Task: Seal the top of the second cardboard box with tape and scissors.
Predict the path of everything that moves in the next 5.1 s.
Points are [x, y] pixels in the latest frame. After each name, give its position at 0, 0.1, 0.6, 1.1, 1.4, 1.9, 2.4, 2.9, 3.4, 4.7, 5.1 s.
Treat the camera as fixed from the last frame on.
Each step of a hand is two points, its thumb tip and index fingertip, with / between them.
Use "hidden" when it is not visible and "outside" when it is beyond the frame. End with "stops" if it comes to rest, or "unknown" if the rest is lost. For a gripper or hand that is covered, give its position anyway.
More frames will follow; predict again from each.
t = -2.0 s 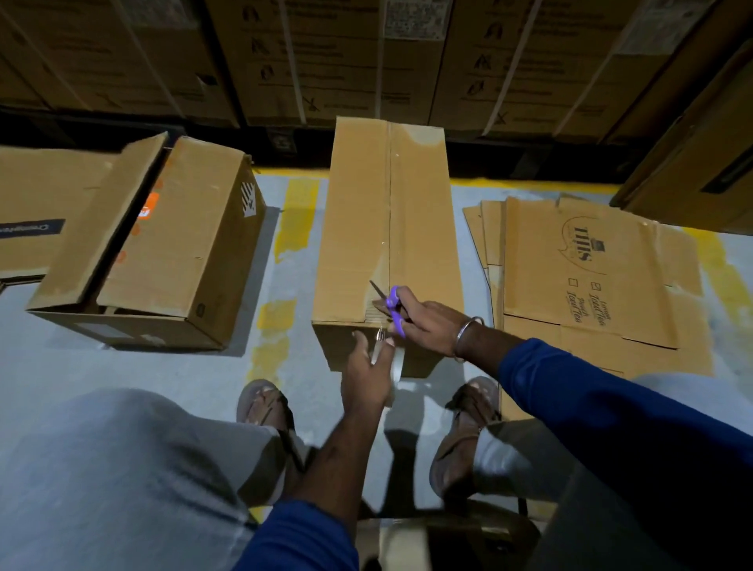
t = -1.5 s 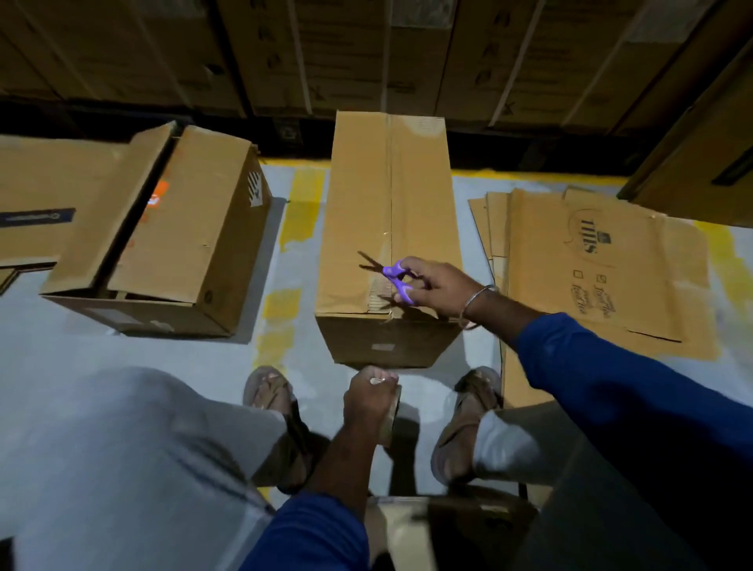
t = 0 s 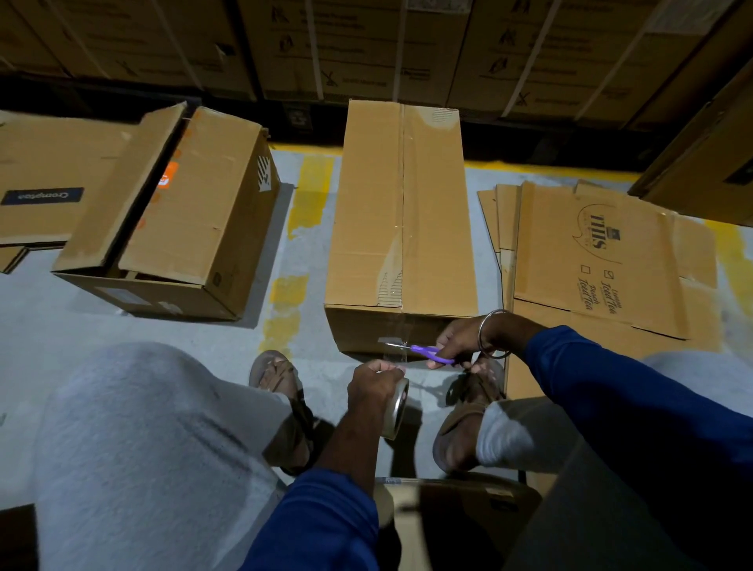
purple-handled scissors: [421, 351] [420, 350] [418, 364] [456, 351] [454, 240] [443, 227] [452, 227] stops
roll of clear tape: [397, 409] [397, 408] [389, 414] [312, 369] [272, 295] [287, 295] [297, 299] [317, 320] [347, 313] [360, 289] [278, 290]
left hand: [403, 369]/[400, 373] [401, 369]/[399, 373] [400, 383]/[395, 387] [348, 355]/[346, 354] [310, 276]/[303, 274] [327, 279]/[322, 276] [336, 286]/[331, 283] [359, 315]/[352, 312] [378, 300]/[377, 300] [395, 280]/[394, 253] [317, 291]/[316, 282]
right hand: [428, 371]/[443, 365] [425, 371]/[443, 365] [423, 379]/[443, 371] [470, 362]/[476, 356] [452, 268]/[473, 260] [422, 252]/[424, 255] [402, 325]/[397, 301] [411, 318]/[419, 272] [412, 312]/[427, 265] [427, 280]/[430, 293] [518, 293]/[521, 305]

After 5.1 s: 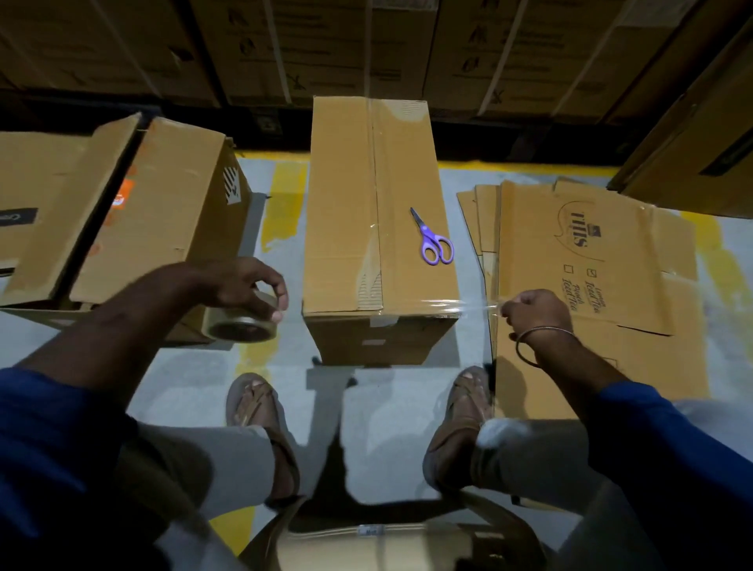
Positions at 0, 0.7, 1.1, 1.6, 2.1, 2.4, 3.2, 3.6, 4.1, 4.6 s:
left hand: [284, 320]/[283, 310] [271, 317]/[269, 308] [275, 323]/[297, 293] [278, 325]/[297, 290] [280, 323]/[298, 286] [281, 323]/[298, 286] [284, 322]/[302, 286] [279, 325]/[282, 317] stops
right hand: [500, 308]/[503, 320] [496, 310]/[500, 321] [462, 334]/[462, 338] [450, 323]/[453, 288] [295, 347]/[323, 294] [300, 344]/[289, 328] [438, 320]/[430, 325] [489, 303]/[488, 313] [424, 244]/[445, 240] [430, 251]/[446, 251]

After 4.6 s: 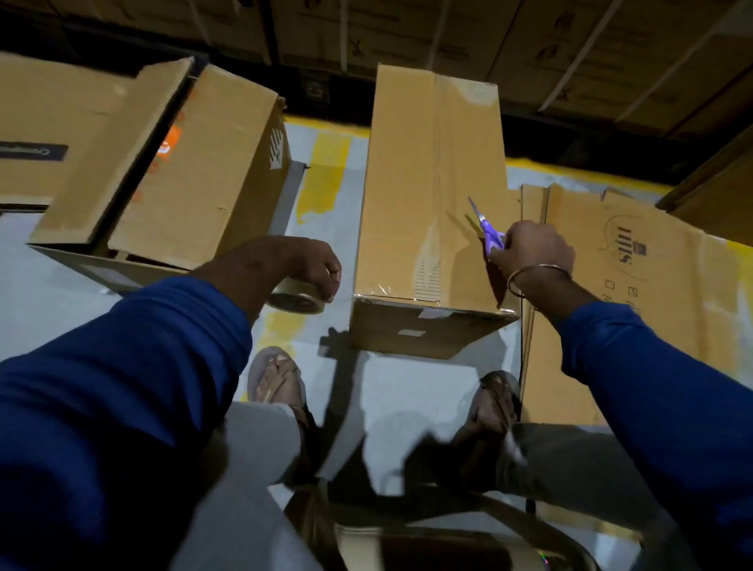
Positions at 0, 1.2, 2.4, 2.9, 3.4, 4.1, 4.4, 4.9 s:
purple-handled scissors: [488, 232] [331, 322] [309, 330] [321, 342] [332, 356] [361, 330] [502, 236] [541, 208]
roll of clear tape: [294, 295] [296, 297] [267, 238] [267, 233] [281, 242] [289, 249] [312, 261] [313, 216]
left hand: [326, 302]/[329, 296] [327, 297]/[328, 291] [302, 235]/[293, 226] [309, 226]/[305, 219] [323, 225]/[316, 221] [327, 230]/[322, 228] [338, 231]/[341, 235] [322, 185]/[321, 190]
right hand: [496, 248]/[513, 249] [313, 321]/[315, 341] [312, 349]/[322, 336] [336, 327]/[339, 318] [353, 361]/[346, 335] [360, 355]/[362, 333] [510, 260]/[504, 256] [523, 229]/[522, 231]

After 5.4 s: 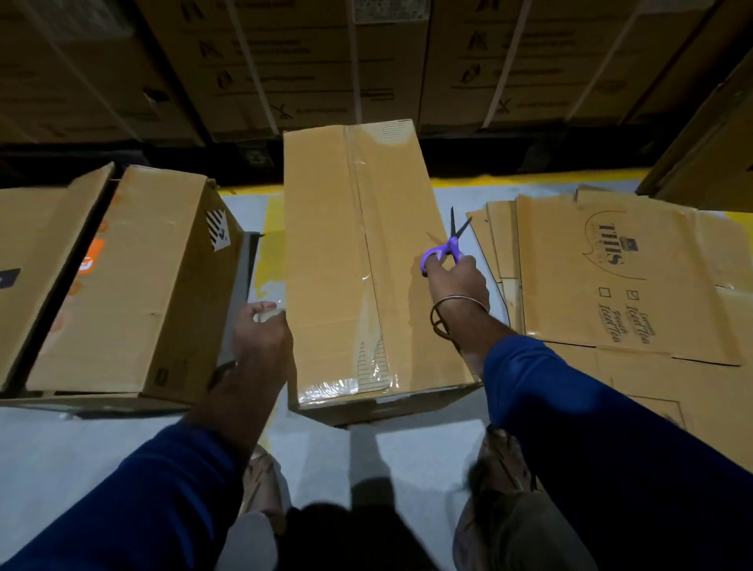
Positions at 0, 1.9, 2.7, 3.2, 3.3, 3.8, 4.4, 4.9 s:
closed plain brown cardboard box: [367, 261] [369, 285] [371, 236] stops
purple-handled scissors: [451, 245] [450, 318] [420, 179] [387, 294] [384, 293] [382, 282] [477, 279] [592, 318]
roll of clear tape: [266, 316] [284, 218] [268, 269] [349, 363] [351, 356] [348, 357] [275, 384] [169, 386]
left hand: [283, 310]/[278, 307] [315, 205]/[317, 194] [295, 248]/[287, 234] [389, 379]/[368, 351] [386, 368]/[364, 342] [392, 354]/[365, 305] [305, 404]/[320, 343] [226, 392]/[223, 371]
right hand: [431, 256]/[449, 263] [434, 302]/[432, 310] [390, 201]/[407, 210] [361, 358]/[385, 308] [381, 341]/[391, 304] [395, 328]/[391, 302] [455, 325]/[459, 308] [570, 343]/[590, 338]

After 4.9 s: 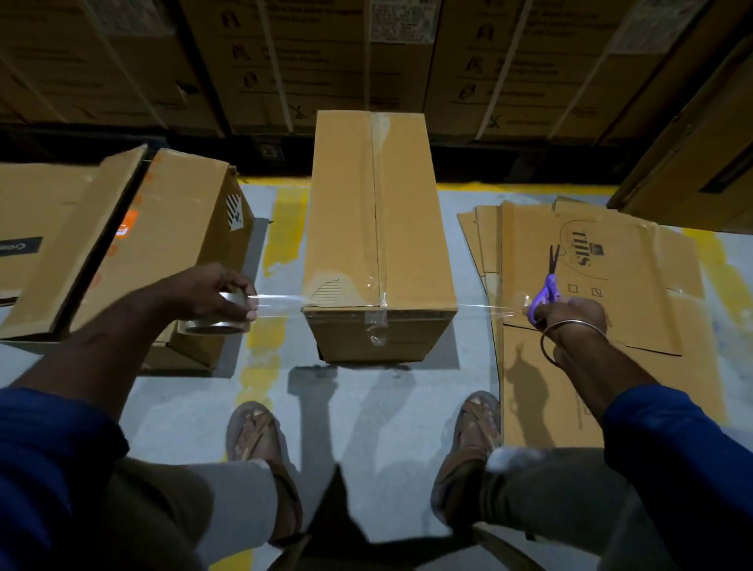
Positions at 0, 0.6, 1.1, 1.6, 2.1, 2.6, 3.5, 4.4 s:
purple-handled scissors: [548, 288] [501, 298] [470, 307] [437, 267] [271, 358] [269, 338] [269, 332] [245, 318]
roll of clear tape: [216, 317] [212, 319] [221, 320] [217, 324] [220, 329] [224, 326] [227, 320] [162, 297]
left hand: [262, 323]/[256, 313] [249, 321]/[247, 314] [256, 319]/[253, 312] [261, 317]/[247, 310] [260, 318]/[249, 310] [261, 318]/[249, 310] [258, 316]/[247, 306] [178, 255]/[170, 260]
right hand: [531, 308]/[546, 304] [479, 318]/[494, 317] [451, 329]/[459, 331] [417, 287]/[428, 294] [252, 350]/[264, 381] [253, 329]/[260, 357] [253, 331]/[260, 354] [257, 350]/[267, 345]

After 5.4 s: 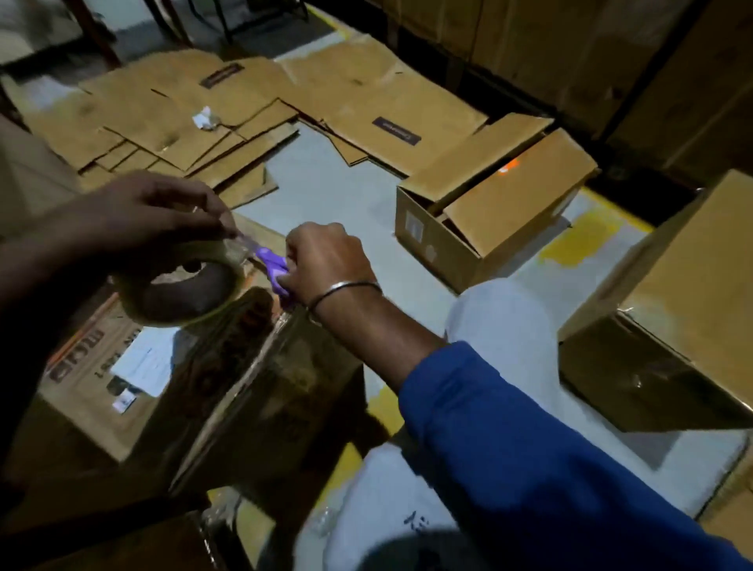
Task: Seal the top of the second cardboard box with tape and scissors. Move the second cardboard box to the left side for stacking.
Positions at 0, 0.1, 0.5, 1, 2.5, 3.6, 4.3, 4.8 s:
purple-handled scissors: [268, 260] [263, 268] [269, 278] [269, 290] hidden hidden hidden hidden
roll of clear tape: [234, 278] [183, 284] [196, 284] [198, 285] hidden hidden hidden hidden
right hand: [282, 272]/[290, 260] [275, 272]/[283, 260] [280, 269]/[262, 262] [284, 277]/[264, 266] [740, 409]/[722, 383] [719, 386]/outside [702, 390]/[697, 366] [624, 387]/[620, 370]

